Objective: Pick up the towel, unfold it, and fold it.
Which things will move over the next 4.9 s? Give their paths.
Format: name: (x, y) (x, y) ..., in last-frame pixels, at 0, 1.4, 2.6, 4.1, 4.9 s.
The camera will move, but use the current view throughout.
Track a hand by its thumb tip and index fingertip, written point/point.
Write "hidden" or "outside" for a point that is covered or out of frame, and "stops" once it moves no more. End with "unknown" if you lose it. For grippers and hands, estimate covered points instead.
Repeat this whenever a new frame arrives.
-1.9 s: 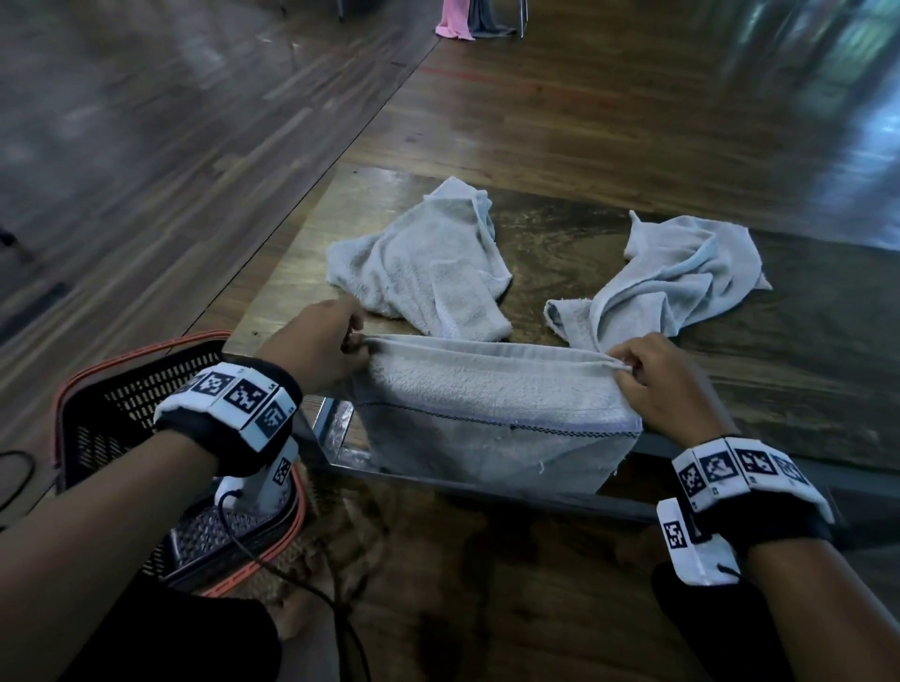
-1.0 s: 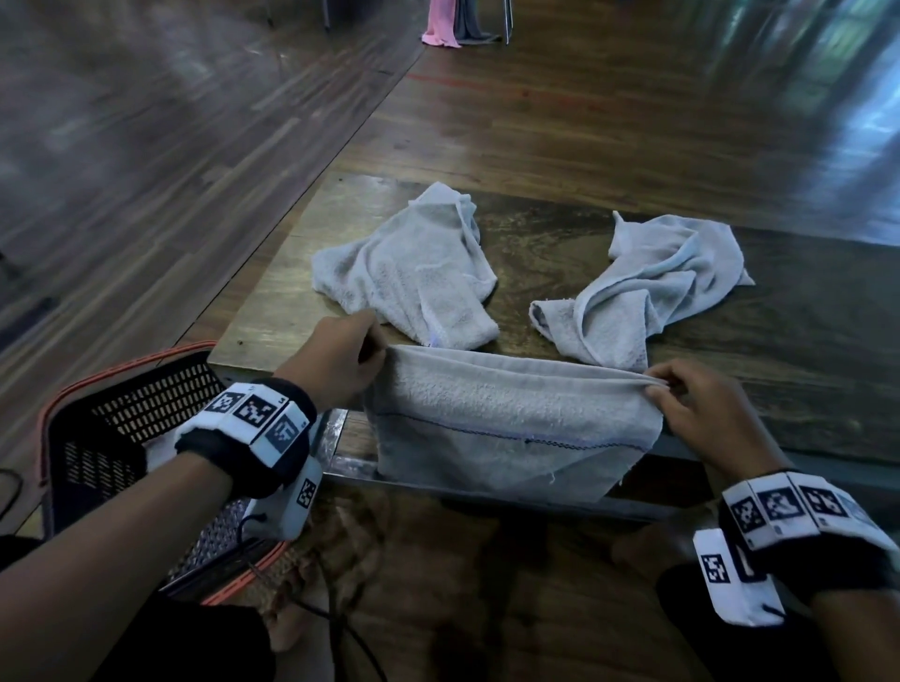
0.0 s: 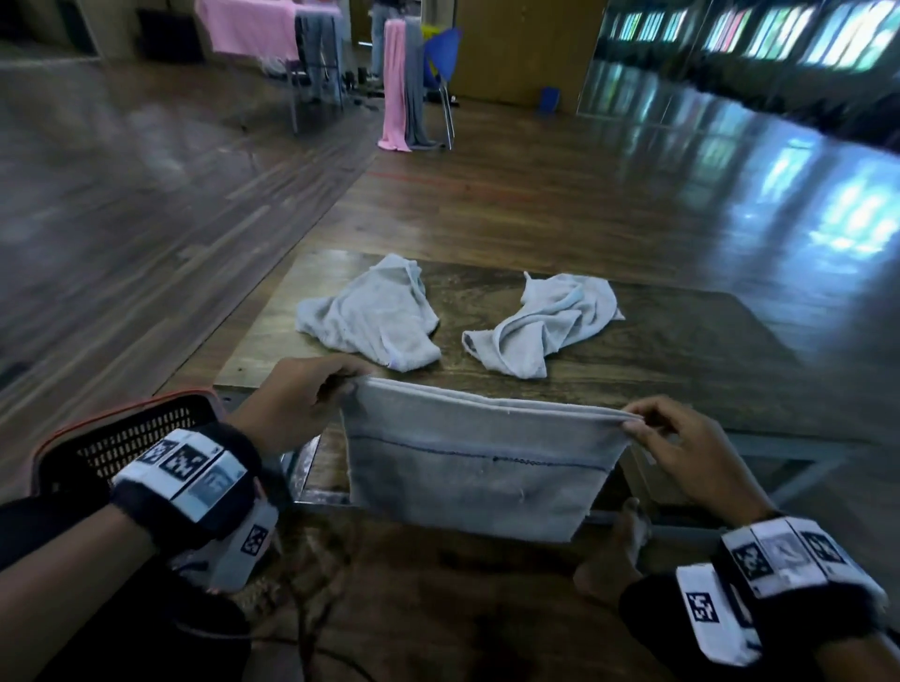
white towel with checkered stripe: (478, 457) (467, 386) (465, 386) (453, 357) (451, 360)
left hand: (351, 384)/(367, 373) (355, 380)/(362, 377) (370, 343)/(375, 338) (332, 400)/(344, 384) (421, 361)/(421, 338)
right hand: (624, 426)/(619, 421) (574, 409)/(571, 409) (557, 359)/(555, 358) (557, 410)/(548, 401) (452, 368)/(461, 341)

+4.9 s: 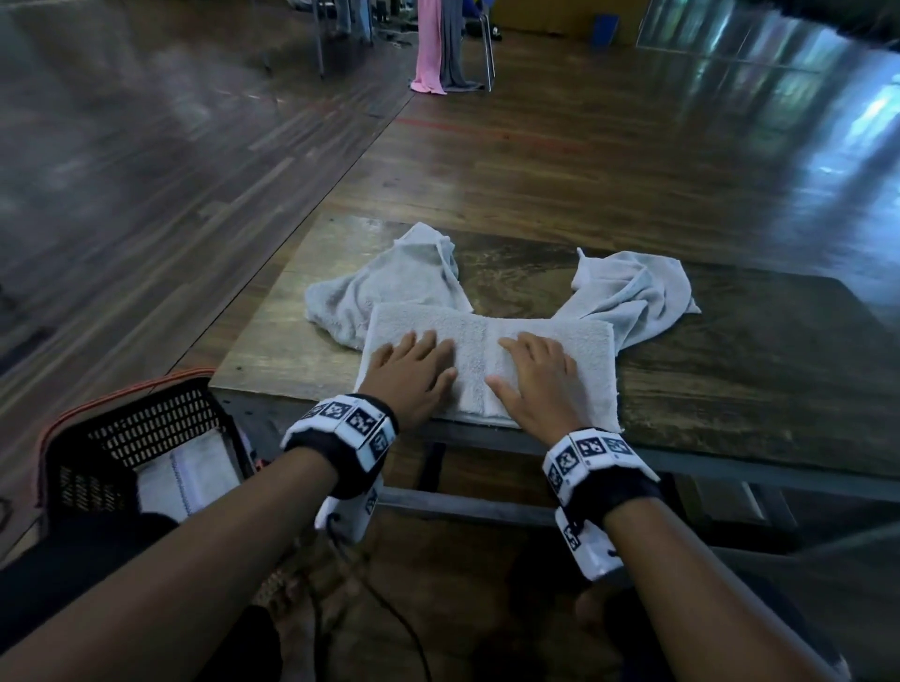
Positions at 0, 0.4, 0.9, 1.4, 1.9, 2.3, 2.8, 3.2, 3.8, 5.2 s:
white towel with checkered stripe: (485, 366) (485, 366) (485, 366) (451, 366) (522, 369) (417, 340) (517, 374) (511, 373) (511, 372) (472, 398)
left hand: (450, 368)/(451, 337) (443, 371)/(443, 331) (372, 373)/(359, 332) (364, 395)/(342, 405) (361, 397)/(342, 394) (344, 343)/(328, 336) (502, 438)/(500, 418) (541, 453)/(541, 432) (540, 456)/(541, 442) (483, 353)/(467, 348)
right hand: (488, 377)/(500, 341) (475, 402)/(496, 353) (554, 451)/(565, 395) (457, 311)/(463, 304) (386, 306)/(381, 288) (413, 257)/(402, 244) (579, 358)/(571, 365) (579, 336)/(578, 331) (568, 338)/(572, 337) (516, 389)/(520, 355)

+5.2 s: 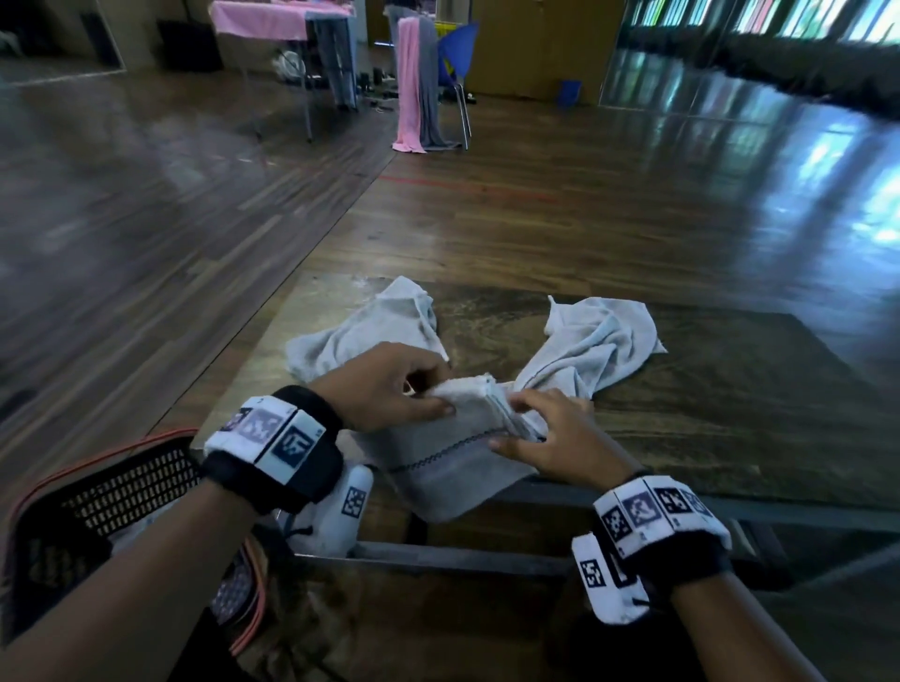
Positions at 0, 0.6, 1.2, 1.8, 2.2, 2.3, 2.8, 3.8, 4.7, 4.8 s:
white towel with checkered stripe: (447, 450) (480, 435) (471, 455) (471, 457) (475, 455) (475, 455) (474, 445) stops
left hand: (454, 407)/(439, 402) (455, 380)/(438, 388) (434, 392)/(434, 378) (430, 388)/(437, 389) (435, 386)/(442, 384) (435, 387)/(440, 388) (425, 381)/(425, 383) (439, 404)/(423, 370) (434, 421)/(405, 442) (432, 416)/(417, 437)
right hand: (489, 439)/(493, 405) (521, 376)/(530, 365) (510, 398)/(523, 384) (522, 407)/(522, 398) (528, 397)/(527, 391) (527, 395)/(528, 390) (521, 388)/(527, 389) (500, 429)/(526, 385) (515, 424)/(525, 438) (520, 426)/(527, 430)

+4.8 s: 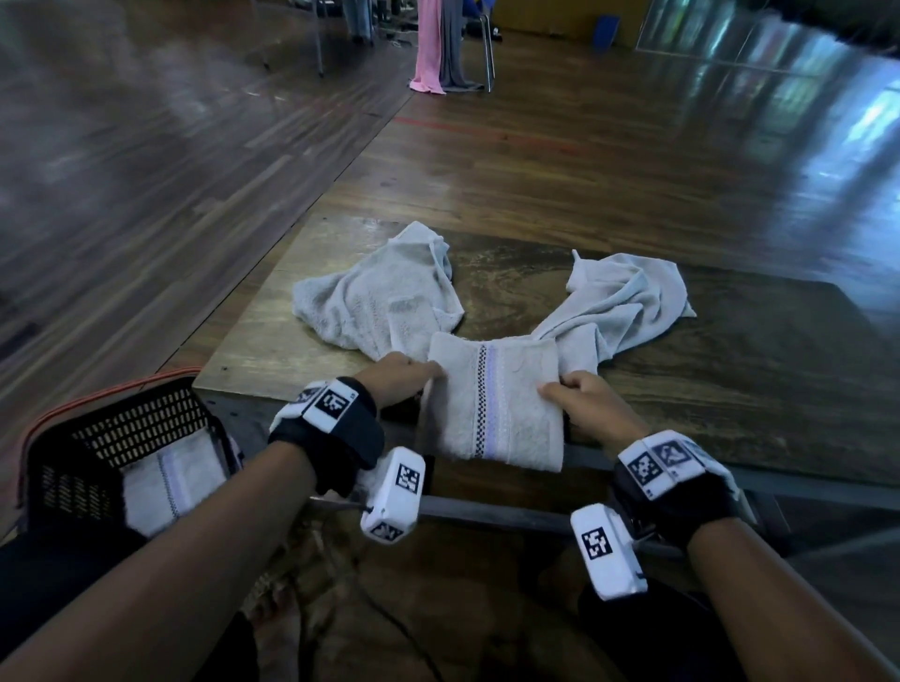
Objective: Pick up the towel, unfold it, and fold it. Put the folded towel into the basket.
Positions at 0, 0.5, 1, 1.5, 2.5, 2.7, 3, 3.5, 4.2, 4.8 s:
white towel with checkered stripe: (494, 401) (489, 517) (318, 657) (141, 629) (174, 473) (174, 471) (171, 470) (184, 477) stops
left hand: (444, 367)/(427, 387) (442, 517)/(445, 499) outside outside/(51, 666) (122, 488)/(116, 481) (123, 485)/(116, 478) (134, 472)/(105, 457) (153, 469)/(136, 449) outside (339, 370)/(343, 356)
right hand: (537, 382)/(543, 387) (552, 527)/(534, 502) (372, 600)/(364, 569) (181, 575)/(173, 566) (196, 440)/(193, 444) (199, 441)/(193, 443) (178, 445)/(184, 416) (185, 466)/(193, 432) (164, 396)/(217, 387) (459, 338)/(500, 346)

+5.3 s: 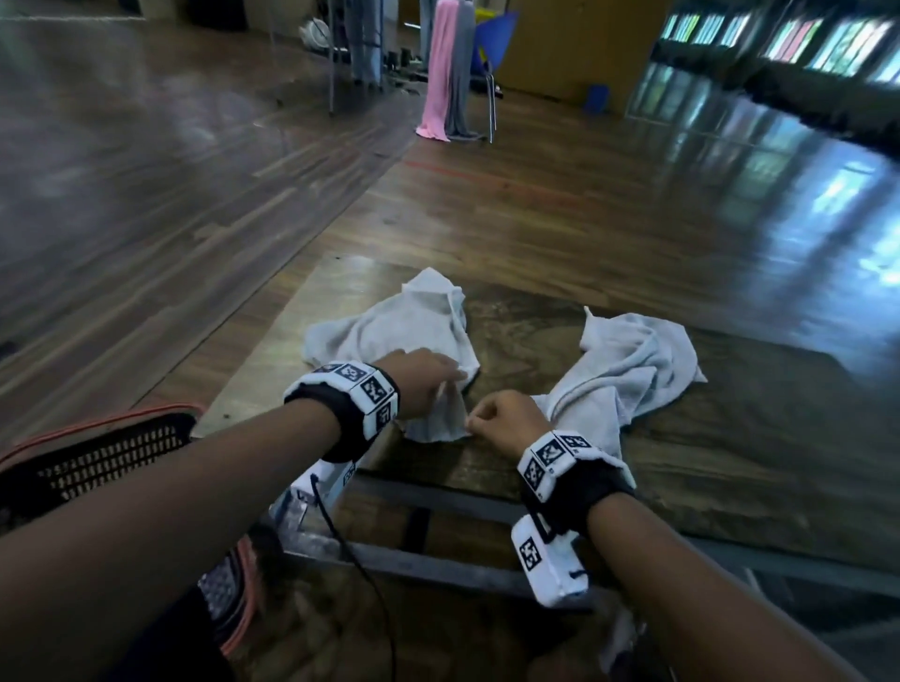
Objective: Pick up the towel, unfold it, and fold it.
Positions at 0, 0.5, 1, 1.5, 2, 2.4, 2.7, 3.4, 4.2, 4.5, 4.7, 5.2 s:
white towel with checkered stripe: (401, 330) (454, 384) (554, 295) outside (477, 59) outside outside (404, 383) (401, 458) (403, 463) (408, 463) (393, 477)
left hand: (430, 391)/(465, 378) (504, 330)/(492, 321) outside unknown
right hand: (468, 422)/(477, 437) (553, 373)/(572, 374) (731, 252)/(718, 248) unknown

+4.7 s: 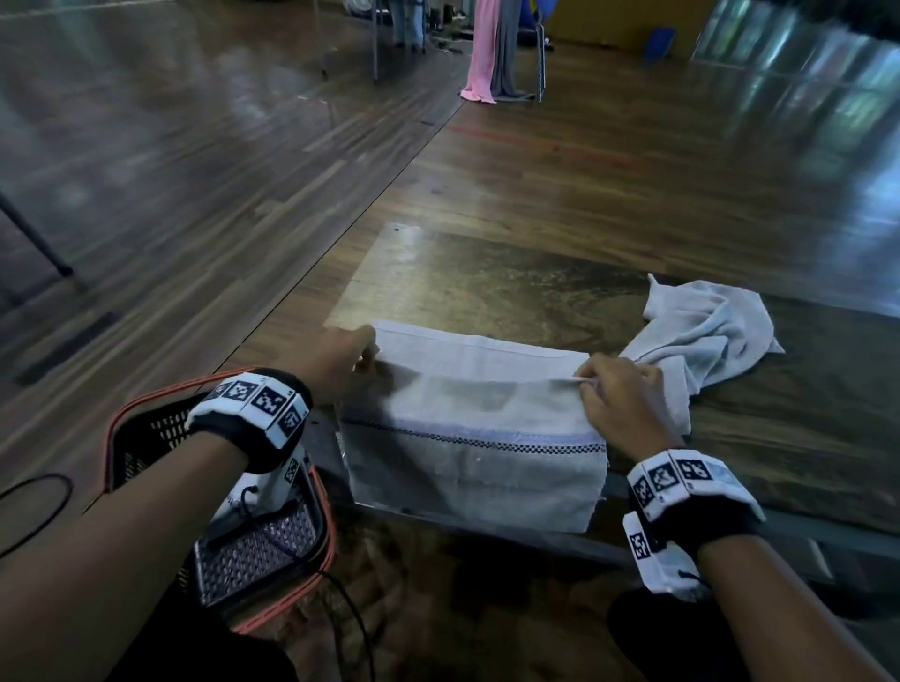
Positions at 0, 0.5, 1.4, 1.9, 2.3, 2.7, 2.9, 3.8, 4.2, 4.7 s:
white towel with checkered stripe: (475, 425) (464, 436) (463, 427) (465, 430) (479, 486) (481, 606) (486, 671) (526, 210) (465, 399) (461, 394)
left hand: (371, 370)/(368, 361) (346, 398)/(332, 389) (365, 353)/(361, 351) (340, 348)/(336, 342) (340, 422)/(350, 414) (316, 551)/(311, 547) (316, 610)/(297, 610) (262, 146)/(235, 147) (343, 401)/(334, 395) (352, 381)/(342, 381)
right hand: (586, 380)/(578, 380) (589, 412)/(585, 414) (567, 363)/(557, 365) (594, 369)/(589, 364) (642, 432)/(633, 424) (669, 508)/(652, 499) (681, 551)/(669, 545) (814, 197)/(800, 172) (608, 416)/(603, 426) (568, 376)/(562, 374)

